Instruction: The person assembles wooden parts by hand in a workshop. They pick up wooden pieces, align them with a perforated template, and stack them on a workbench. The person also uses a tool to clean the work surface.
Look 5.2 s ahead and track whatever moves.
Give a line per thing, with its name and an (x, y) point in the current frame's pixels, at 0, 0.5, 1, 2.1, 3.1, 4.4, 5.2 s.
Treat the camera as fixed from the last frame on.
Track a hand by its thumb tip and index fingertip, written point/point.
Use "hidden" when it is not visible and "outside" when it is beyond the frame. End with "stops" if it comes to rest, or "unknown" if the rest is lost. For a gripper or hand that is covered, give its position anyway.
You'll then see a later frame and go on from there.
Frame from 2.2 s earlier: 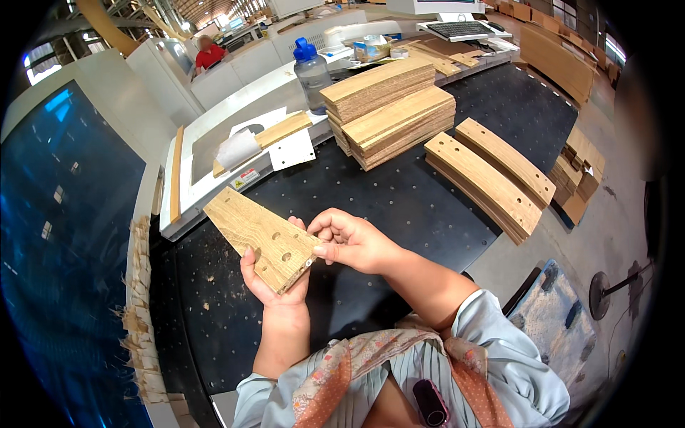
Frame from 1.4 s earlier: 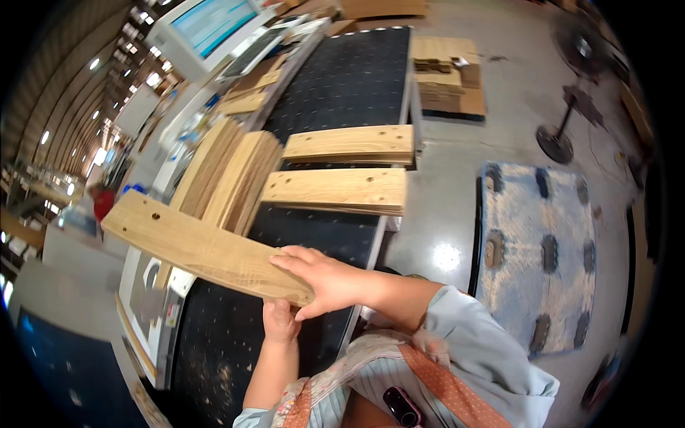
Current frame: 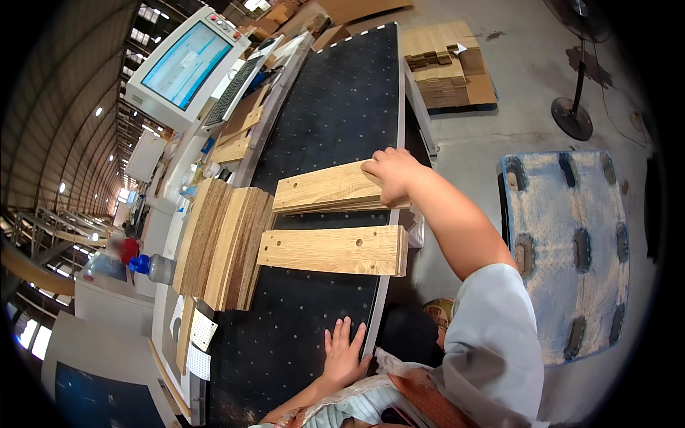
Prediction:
yellow air blow gun with coiled hose: hidden hidden hidden (292, 239) (255, 240) hidden hidden
left hand: (370, 356)/(363, 325) (370, 358)/(362, 326) (366, 361)/(356, 327) (353, 363)/(344, 330) (364, 360)/(354, 327) outside outside
right hand: (391, 199)/(370, 172) (390, 202)/(369, 170) (457, 200)/(458, 198) (393, 215)/(400, 187) (436, 256)/(432, 252) (327, 344)/(317, 334) (330, 332)/(325, 323)

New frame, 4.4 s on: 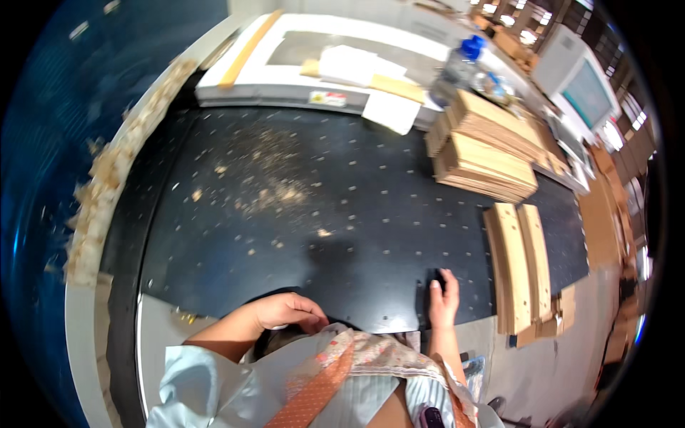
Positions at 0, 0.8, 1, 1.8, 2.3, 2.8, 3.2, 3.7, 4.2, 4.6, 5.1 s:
yellow air blow gun with coiled hose: hidden hidden (189, 325) (294, 342) (192, 331) (169, 330) (190, 319) (189, 318) hidden hidden hidden
left hand: (315, 318)/(326, 322) (207, 312)/(207, 311) (197, 321)/(200, 321) (277, 350)/(266, 339) (190, 348)/(186, 347) (178, 333)/(180, 330) (197, 317)/(196, 318) (243, 356)/(244, 361) (323, 301)/(350, 286) (435, 160)/(430, 162) (440, 148)/(436, 152)
right hand: (436, 283)/(444, 271) (444, 281)/(449, 273) (446, 271)/(451, 264) (439, 259)/(441, 254) (439, 262)/(441, 255) (446, 262)/(447, 255) (447, 262)/(448, 258) (434, 267)/(437, 263) (436, 244)/(442, 238) (441, 234)/(446, 228) (439, 233)/(444, 227)

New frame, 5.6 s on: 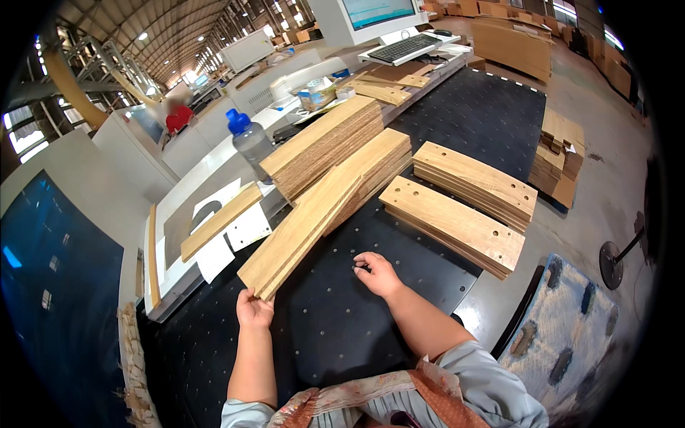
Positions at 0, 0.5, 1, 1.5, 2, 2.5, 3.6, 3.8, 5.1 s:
pair of plain wooden boards: (302, 230) (275, 327) (266, 370) (268, 369) (262, 371) (215, 364) (183, 359) (182, 359) (182, 323)
light wooden board with drilled holes: hidden hidden hidden (214, 277) (214, 277) (214, 277) (232, 266) (227, 277) (269, 355)
light wooden board with drilled holes: hidden hidden hidden (217, 282) (217, 282) (217, 282) (235, 270) (231, 281) hidden
left hand: (253, 288)/(258, 275) (254, 387)/(238, 360) (239, 408)/(229, 394) (248, 404)/(232, 388) (240, 401)/(232, 392) (192, 395)/(203, 378) (213, 362)/(212, 359) (212, 363)/(212, 359) (195, 319)/(199, 320)
right hand: (357, 270)/(357, 260) (312, 302)/(307, 304) (327, 353)/(328, 360) (343, 328)/(333, 303) (338, 320)/(331, 310) (304, 311)/(304, 313) (277, 240)/(281, 224) (284, 258)/(278, 240) (344, 356)/(313, 330)

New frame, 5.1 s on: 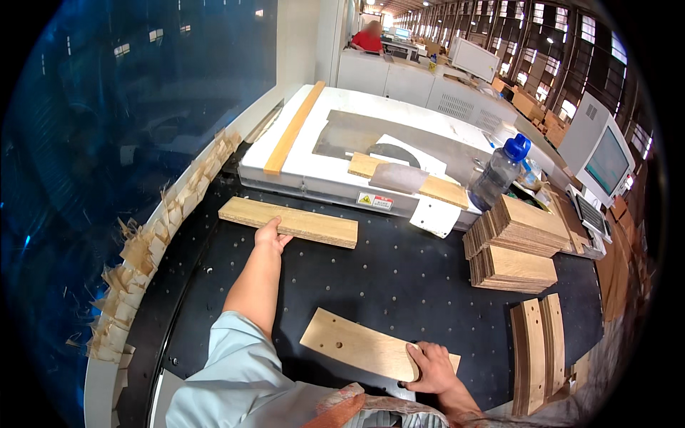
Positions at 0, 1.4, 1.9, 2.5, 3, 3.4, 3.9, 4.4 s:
pair of plain wooden boards: (288, 221) (273, 199) (269, 200) (263, 194) (252, 194) stops
light wooden board with drilled holes: (377, 349) (378, 345) (386, 346) (397, 351) (390, 350) (395, 348) (391, 326) (388, 332)
left hand: (279, 217)/(277, 219) (288, 201)/(274, 203) (282, 202)/(274, 200) (269, 189)/(269, 193) (343, 254)/(347, 235) (369, 362)/(398, 329) (387, 349)/(391, 307) (392, 350)/(395, 304)
right hand: (407, 385)/(410, 349) (409, 385)/(411, 350) (407, 385)/(409, 348) (399, 382)/(404, 345) (394, 379)/(397, 342) (400, 369)/(415, 342) (404, 413)/(408, 401) (408, 410)/(411, 401)

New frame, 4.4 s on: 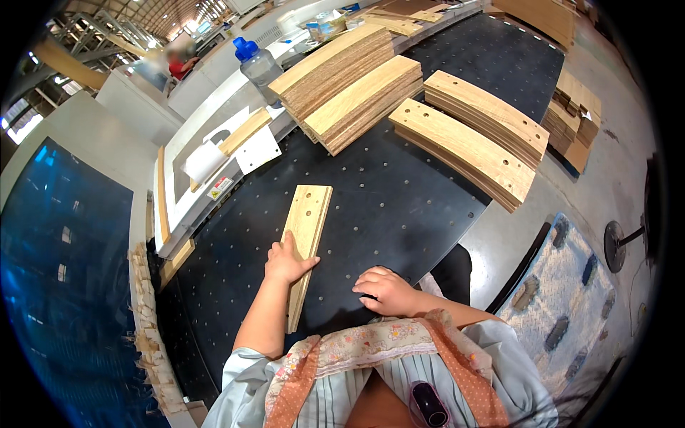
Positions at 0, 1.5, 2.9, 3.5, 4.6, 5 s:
light wooden board with drilled holes: (301, 253) (250, 274) (234, 291) (236, 292) (267, 302) (283, 305)
light wooden board with drilled holes: (308, 258) hidden (244, 296) (248, 295) (269, 310) (290, 318)
left hand: (316, 261)/(286, 231) (261, 289)/(239, 262) (236, 322)/(234, 315) (239, 325)/(233, 323) (258, 334)/(255, 328) (286, 332)/(282, 326)
right hand: (366, 299)/(358, 290) (264, 265)/(248, 251) (251, 281)/(248, 275) (259, 281)/(252, 279) (290, 286)/(284, 283) (309, 295)/(304, 291)

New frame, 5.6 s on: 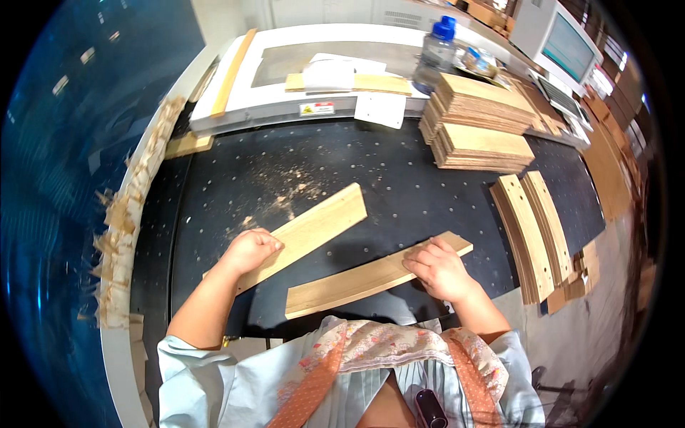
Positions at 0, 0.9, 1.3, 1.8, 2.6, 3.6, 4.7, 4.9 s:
light wooden board with drilled holes: (291, 238) (318, 246) (318, 246) (318, 246) (318, 246) (325, 237) (375, 263) (373, 268)
light wooden board with drilled holes: (377, 276) (416, 207) (442, 210) (427, 198) (527, 231) stops
left hand: (280, 245)/(280, 246) (314, 238)/(316, 214) (380, 245)/(383, 232) (428, 252)/(428, 235) (380, 251)/(383, 247) (326, 256)/(318, 219) (351, 269)/(359, 262) (353, 280)/(365, 271)
right hand: (419, 272)/(411, 264) (463, 244)/(465, 237) (482, 219)/(488, 202) (415, 288)/(456, 250) (533, 282)/(548, 253) (522, 270)/(543, 248) (416, 296)/(416, 273) (408, 307)/(410, 263)

